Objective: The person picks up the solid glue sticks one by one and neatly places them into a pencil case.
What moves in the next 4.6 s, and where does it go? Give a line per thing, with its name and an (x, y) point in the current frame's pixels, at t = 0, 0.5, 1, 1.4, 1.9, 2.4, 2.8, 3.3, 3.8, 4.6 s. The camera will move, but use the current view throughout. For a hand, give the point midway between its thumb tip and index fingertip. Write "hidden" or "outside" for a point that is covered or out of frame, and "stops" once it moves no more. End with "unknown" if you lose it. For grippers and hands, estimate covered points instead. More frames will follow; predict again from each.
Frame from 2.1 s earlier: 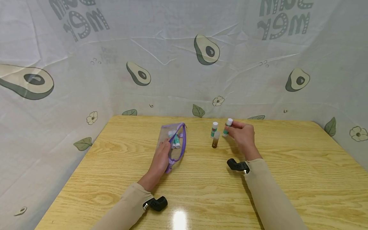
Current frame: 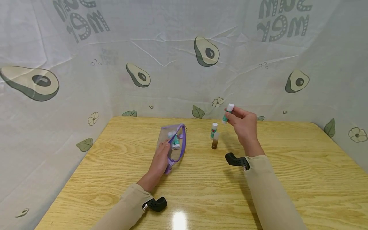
white glue stick with green label: (228, 114) (224, 113) (216, 114) (207, 118) (202, 119) (199, 119) (197, 118) (193, 116) (191, 116) (189, 118)
right hand: (231, 109) (227, 109) (219, 111) (209, 114) (205, 115) (202, 116) (201, 114) (196, 113) (194, 112) (192, 114)

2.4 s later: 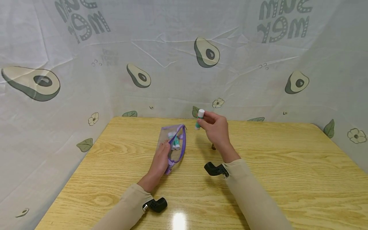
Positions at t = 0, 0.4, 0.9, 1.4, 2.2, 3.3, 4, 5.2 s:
white glue stick with green label: (200, 119) (198, 119) (194, 117) (192, 116) (189, 119) (186, 132) (182, 137) (180, 144)
right hand: (203, 116) (201, 115) (197, 114) (194, 113) (192, 115) (189, 129) (184, 134) (185, 140)

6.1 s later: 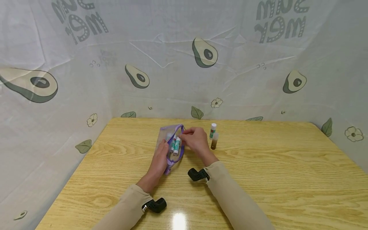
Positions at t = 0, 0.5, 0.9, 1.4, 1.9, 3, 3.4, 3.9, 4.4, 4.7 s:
right hand: (184, 135) (187, 126) (188, 122) (189, 120) (191, 119) (204, 118) (212, 118) (218, 118) (221, 118) (221, 120)

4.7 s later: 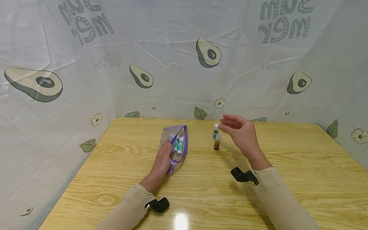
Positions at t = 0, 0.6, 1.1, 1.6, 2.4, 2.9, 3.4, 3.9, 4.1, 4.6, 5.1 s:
brown glue stick with translucent cap: (217, 142) (217, 142) (217, 142) (217, 142) (217, 142) (217, 139) (216, 137) (213, 134) (213, 132) (212, 130) (206, 125)
right hand: (224, 120) (220, 128) (219, 133) (220, 136) (219, 138) (220, 135) (219, 133) (217, 128) (217, 127) (216, 124) (210, 119)

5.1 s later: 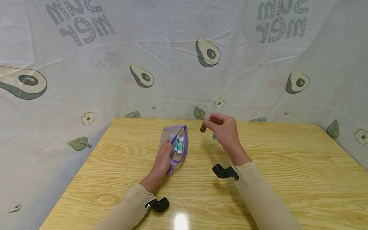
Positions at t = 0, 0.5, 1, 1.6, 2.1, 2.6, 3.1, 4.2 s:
brown glue stick with translucent cap: (205, 123) (201, 121) (197, 120) (191, 117) (192, 117) (191, 118) (189, 122) (185, 134)
right hand: (209, 118) (204, 117) (201, 115) (195, 112) (196, 112) (194, 113) (192, 119) (188, 131)

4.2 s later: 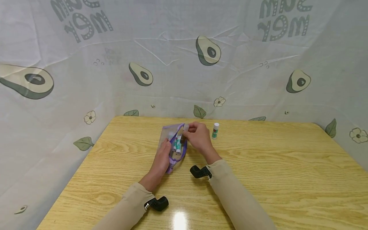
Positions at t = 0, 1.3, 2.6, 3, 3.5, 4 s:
brown glue stick with translucent cap: (185, 134) (183, 141) stops
right hand: (188, 130) (188, 136) (189, 132) (190, 124) (191, 117) (192, 115)

